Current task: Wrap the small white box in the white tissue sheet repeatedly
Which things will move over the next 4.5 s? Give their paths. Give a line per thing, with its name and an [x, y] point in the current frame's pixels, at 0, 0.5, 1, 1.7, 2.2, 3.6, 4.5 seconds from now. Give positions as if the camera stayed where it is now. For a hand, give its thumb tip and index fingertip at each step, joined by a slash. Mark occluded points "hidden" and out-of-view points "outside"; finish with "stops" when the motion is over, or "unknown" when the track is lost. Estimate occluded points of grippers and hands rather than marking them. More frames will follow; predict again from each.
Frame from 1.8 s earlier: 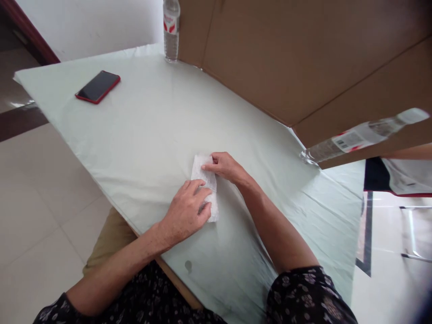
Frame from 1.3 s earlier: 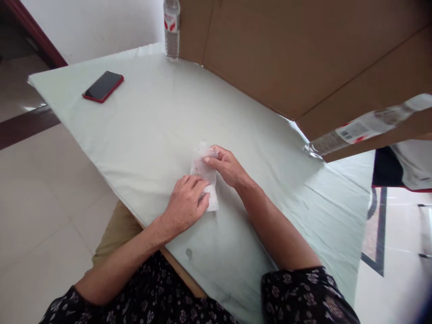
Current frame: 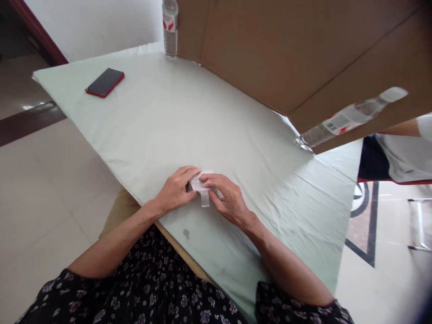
white tissue sheet: [200, 185] [199, 172] [196, 169] [194, 169] [195, 168] [194, 172] [207, 164]
small white box with red print: hidden [198, 179] [196, 177] [194, 177] [195, 177] [193, 173] [207, 164]
left hand: [195, 187]/[203, 172] [198, 171]/[194, 173] [196, 178]/[191, 152] [199, 177]/[194, 151] [196, 174]/[191, 152] [196, 166]/[198, 163] [206, 158]/[209, 157]
right hand: [209, 189]/[202, 188] [194, 180]/[198, 155] [203, 171]/[203, 160] [202, 167]/[196, 164] [198, 173]/[201, 155] [205, 179]/[196, 171] [202, 172]/[208, 147]

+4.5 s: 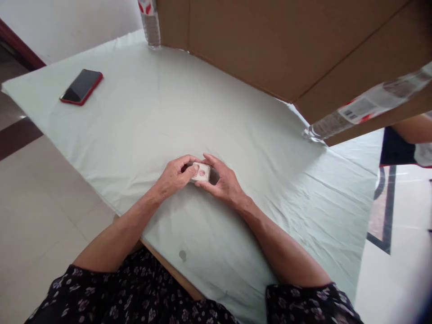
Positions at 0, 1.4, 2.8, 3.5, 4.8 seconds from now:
white tissue sheet: [200, 173] [197, 172] [199, 175] [206, 182] [213, 173]
small white box with red print: [200, 173] [197, 172] [199, 176] [207, 182] [206, 187]
left hand: [197, 167]/[202, 164] [185, 165]/[189, 153] [191, 183]/[201, 154] [205, 188]/[206, 157] [206, 188]/[206, 160]
right hand: [195, 183]/[200, 153] [205, 178]/[205, 157] [205, 177]/[202, 167] [216, 169]/[212, 171] [225, 157]/[225, 169]

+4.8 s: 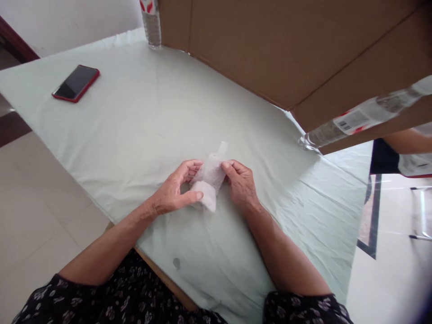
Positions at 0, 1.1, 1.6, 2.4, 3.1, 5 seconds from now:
white tissue sheet: [210, 178] [211, 174] [208, 174] [201, 162] [201, 175] [197, 181]
small white box with red print: [203, 193] [200, 190] [200, 190] [205, 176] [203, 175] [256, 186]
left hand: [202, 194]/[203, 165] [185, 168]/[186, 158] [185, 171]/[184, 174] [181, 175]/[184, 148] [192, 201]/[196, 170] [188, 199]/[191, 178]
right hand: [222, 162]/[223, 174] [226, 162]/[223, 167] [227, 162]/[225, 168] [218, 170]/[217, 161] [202, 186]/[199, 165] unknown

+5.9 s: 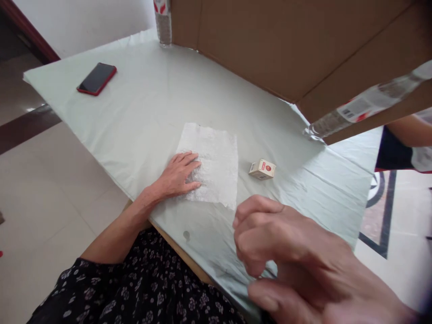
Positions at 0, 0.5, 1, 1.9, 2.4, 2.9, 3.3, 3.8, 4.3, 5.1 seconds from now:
white tissue sheet: [208, 166] [208, 166] [208, 166] [208, 166] [208, 166] [208, 156] [207, 152] [210, 156] [209, 160] [208, 159]
small white box with red print: [263, 170] [263, 170] [226, 164] [207, 166] [207, 166] [207, 166] [208, 164] [208, 170] [206, 174] [201, 174]
left hand: [198, 183]/[201, 165] [197, 182]/[201, 157] [195, 184]/[196, 156] [193, 185]/[193, 156] [181, 195]/[192, 187] [194, 180]/[199, 173] [206, 162]/[203, 165] [207, 166]/[203, 170] [206, 169]/[203, 172] [185, 164]/[186, 159]

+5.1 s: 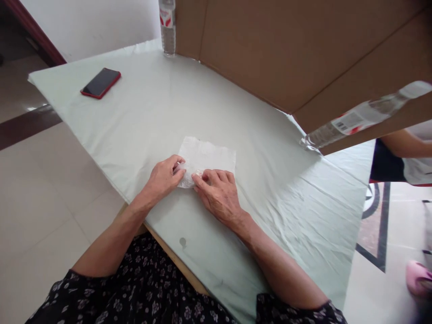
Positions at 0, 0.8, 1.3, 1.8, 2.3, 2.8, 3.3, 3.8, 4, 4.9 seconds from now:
white tissue sheet: [206, 165] [204, 166] [205, 165] [206, 164] [209, 163] [210, 164] [215, 164] [217, 168] [217, 169] [212, 162]
small white box with red print: [198, 179] hidden hidden hidden hidden hidden hidden [207, 181] [207, 181] hidden
left hand: [183, 169]/[184, 164] [175, 174]/[168, 169] [184, 172]/[181, 176] [184, 172]/[181, 173] [192, 168]/[189, 170] [196, 167]/[190, 170] [196, 174]/[204, 178] [201, 176]/[208, 172] [202, 177]/[207, 175] [204, 179]/[205, 181]
right hand: [199, 184]/[193, 179] [199, 183]/[194, 179] [197, 182]/[194, 178] [199, 182]/[194, 178] [198, 181]/[195, 178] [197, 186]/[196, 181] [212, 186]/[205, 189] [239, 183]/[238, 179] [233, 185]/[238, 174] [212, 173]/[225, 155]

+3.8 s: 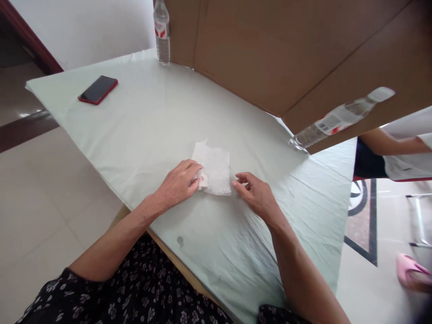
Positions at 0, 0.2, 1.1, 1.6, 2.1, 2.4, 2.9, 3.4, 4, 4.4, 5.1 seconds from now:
white tissue sheet: [212, 168] [212, 170] [207, 162] [198, 162] [199, 163] [201, 165] [200, 167] [201, 166] [201, 164] [203, 168] [204, 185]
left hand: [197, 176]/[203, 172] [198, 176]/[203, 175] [199, 179]/[201, 180] [196, 181]/[198, 163] [198, 180]/[198, 180] [198, 180]/[199, 180] [198, 179]/[207, 169] [199, 179]/[209, 171] [199, 179]/[209, 172] [198, 178]/[204, 172] [196, 180]/[198, 174]
right hand: [232, 182]/[232, 178] [227, 184]/[232, 174] [207, 173]/[219, 156] [204, 184]/[202, 162] [210, 172]/[196, 157] [211, 165]/[203, 156] [212, 165]/[204, 157] [200, 152]/[206, 152] [198, 147]/[204, 150] [200, 148]/[203, 152] [207, 183]/[201, 184]

